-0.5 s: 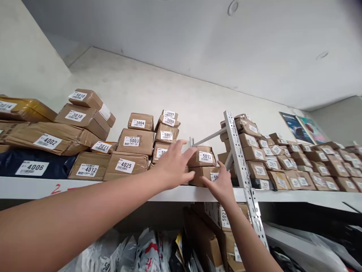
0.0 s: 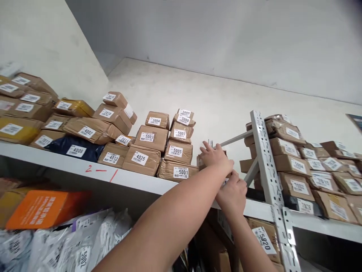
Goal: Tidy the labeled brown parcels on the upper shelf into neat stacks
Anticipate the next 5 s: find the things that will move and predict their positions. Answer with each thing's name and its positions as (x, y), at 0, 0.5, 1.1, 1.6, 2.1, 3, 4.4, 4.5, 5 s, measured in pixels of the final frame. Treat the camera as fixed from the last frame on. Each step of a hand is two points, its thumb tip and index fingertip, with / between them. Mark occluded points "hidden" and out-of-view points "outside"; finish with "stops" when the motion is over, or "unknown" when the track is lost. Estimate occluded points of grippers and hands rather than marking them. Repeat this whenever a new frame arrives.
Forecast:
small flat brown parcel 5011: (125, 141) hidden hidden (115, 130) (14, 49) hidden (71, 95) stops
brown parcel 4012: (113, 156) (113, 156) (113, 156) (113, 156) (113, 156) (113, 156) (123, 156) (121, 154) (101, 135)
left hand: (233, 163)/(219, 148) (130, 139)/(132, 129) (132, 148)/(135, 139) (114, 136)/(120, 125) (5, 57)/outside unknown
right hand: (213, 180)/(232, 172) (201, 175)/(226, 165) (126, 151)/(133, 140) (116, 149)/(120, 141) (115, 148)/(122, 139) (137, 136)/(163, 130) (131, 158)/(156, 145) (132, 157)/(159, 146) (127, 161)/(159, 148)

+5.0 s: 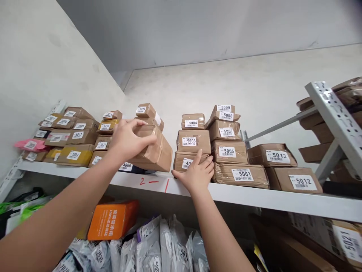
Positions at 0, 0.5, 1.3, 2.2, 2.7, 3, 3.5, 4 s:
brown parcel 4012: (152, 148) (161, 127) (171, 103) (172, 105) (168, 107) stops
stack of brown parcels 4025, 5003, 5004: (193, 144) (184, 142) (171, 142) (165, 144) stops
stack of brown parcels 5001, 5005, 5007, 5008, 5009: (230, 147) (230, 147) (230, 147) (223, 146) (218, 146) (204, 145) (196, 145) (197, 146)
right hand: (173, 169)/(202, 150) (166, 170)/(190, 149) (156, 167)/(170, 150) (214, 167)/(248, 153) (222, 159)/(238, 163) (206, 161)/(221, 164) (198, 159)/(213, 163) (256, 164)/(302, 149)

